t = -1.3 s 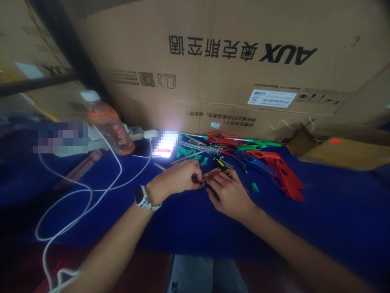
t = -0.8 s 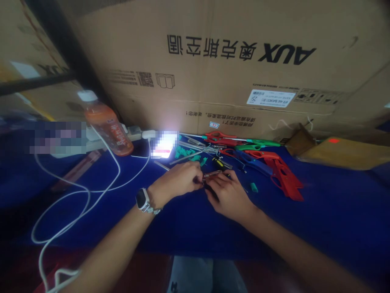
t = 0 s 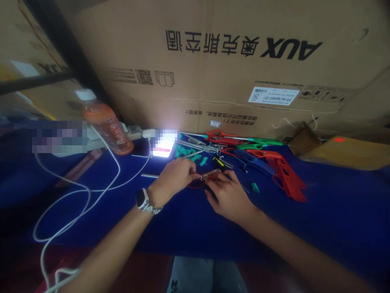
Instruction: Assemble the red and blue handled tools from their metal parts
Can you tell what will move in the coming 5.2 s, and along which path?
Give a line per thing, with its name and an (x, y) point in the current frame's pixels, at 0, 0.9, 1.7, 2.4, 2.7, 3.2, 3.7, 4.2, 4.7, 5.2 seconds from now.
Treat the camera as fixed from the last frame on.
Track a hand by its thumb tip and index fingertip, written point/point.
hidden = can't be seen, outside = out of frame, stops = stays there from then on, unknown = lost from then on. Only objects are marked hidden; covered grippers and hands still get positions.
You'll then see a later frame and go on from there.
left hand: (198, 175)/(193, 178) (197, 181)/(201, 181) (195, 182)/(199, 185) (202, 179)/(202, 184) (201, 181)/(203, 184) (200, 178)/(201, 179) (189, 176)/(194, 174) (188, 175)/(193, 172) (190, 173)/(194, 171) (192, 167)/(196, 162)
right hand: (207, 189)/(205, 182) (205, 194)/(204, 182) (209, 191)/(203, 181) (211, 183)/(213, 178) (211, 184)/(215, 180) (211, 177)/(214, 176) stops

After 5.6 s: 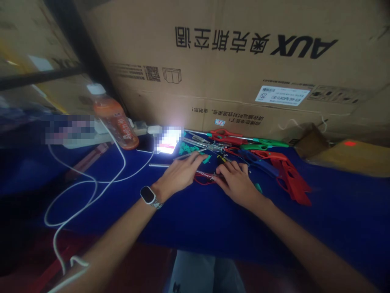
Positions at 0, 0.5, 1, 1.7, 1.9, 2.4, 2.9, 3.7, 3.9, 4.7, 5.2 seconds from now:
left hand: (191, 169)/(208, 157) (206, 176)/(204, 175) (203, 177)/(201, 179) (205, 179)/(206, 182) (204, 178)/(205, 183) (202, 178)/(202, 185) (203, 180)/(202, 185) (199, 177)/(202, 180) (196, 178)/(201, 181) (195, 177)/(196, 182) (193, 179)/(196, 183)
right hand: (213, 178)/(218, 178) (217, 178)/(220, 182) (218, 179)/(220, 182) (217, 179)/(220, 183) (217, 179)/(220, 183) (216, 178)/(212, 178) (212, 179)/(210, 182) (211, 186)/(210, 183) stops

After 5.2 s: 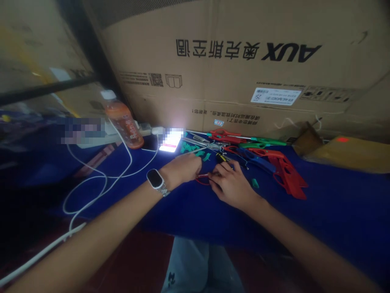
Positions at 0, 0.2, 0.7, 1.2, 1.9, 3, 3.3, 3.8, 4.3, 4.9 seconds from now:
left hand: (193, 173)/(195, 177) (194, 171)/(196, 176) (195, 176)/(197, 179) (193, 178)/(199, 175) (189, 176)/(197, 168) (190, 175)/(195, 177) (194, 176)/(195, 178) (192, 176)/(202, 167) (197, 175)/(196, 177) (196, 173)/(204, 157)

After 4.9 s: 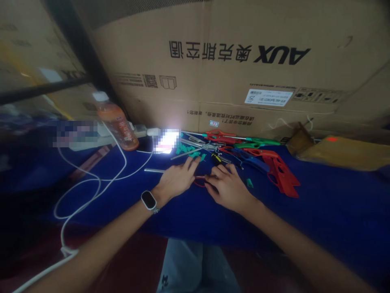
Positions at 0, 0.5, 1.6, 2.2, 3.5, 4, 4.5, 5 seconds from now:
red plastic tool frame with metal parts: (200, 181) (199, 180) (198, 179) (198, 180) (202, 173) (205, 169) stops
left hand: (191, 175)/(200, 158) (189, 173)/(199, 165) (185, 177)/(193, 174) (187, 179)/(196, 177) (197, 167)/(200, 171) (202, 163)/(206, 164) (204, 163)/(206, 168) (204, 164)/(208, 167)
right hand: (207, 183)/(206, 181) (206, 183)/(205, 180) (206, 182)/(204, 179) (206, 182)/(204, 179) (208, 175)/(207, 173) (209, 169)/(206, 167) (210, 169)/(209, 168) (210, 169)/(210, 170)

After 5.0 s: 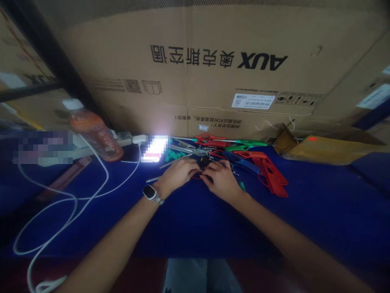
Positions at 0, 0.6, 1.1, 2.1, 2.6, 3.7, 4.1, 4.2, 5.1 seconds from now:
red plastic tool frame with metal parts: (197, 177) (214, 174) (225, 179) (212, 174) (209, 173) (215, 173) stops
left hand: (195, 171)/(200, 174) (197, 169)/(199, 174) (201, 170)/(203, 174) (198, 171)/(201, 174) (200, 172)/(201, 174) (205, 174)/(209, 173) (205, 172)/(209, 173) (205, 173)/(210, 174) (201, 178)/(212, 172)
right hand: (202, 176)/(202, 177) (226, 174)/(219, 172) (239, 187)/(237, 183) (215, 161)/(213, 159) (214, 173)/(210, 171) (217, 174)/(214, 178) stops

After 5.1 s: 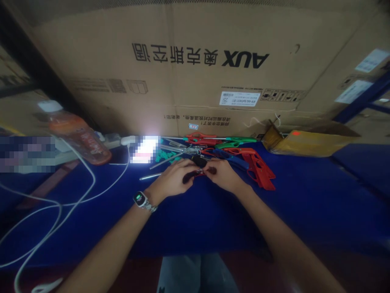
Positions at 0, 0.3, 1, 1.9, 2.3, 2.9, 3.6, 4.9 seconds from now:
thin metal pin with spring: hidden hidden (183, 160) (179, 170) stops
left hand: (192, 176)/(202, 170) (193, 175)/(201, 168) (177, 162)/(187, 160) (173, 173)/(178, 172) (173, 172)/(179, 174) (173, 171)/(178, 171) (175, 171)/(181, 173) (176, 170)/(181, 171)
right hand: (207, 172)/(203, 174) (210, 165)/(206, 165) (214, 162)/(212, 162) (183, 174)/(181, 172) (183, 174)/(178, 175) (183, 173)/(179, 174) stops

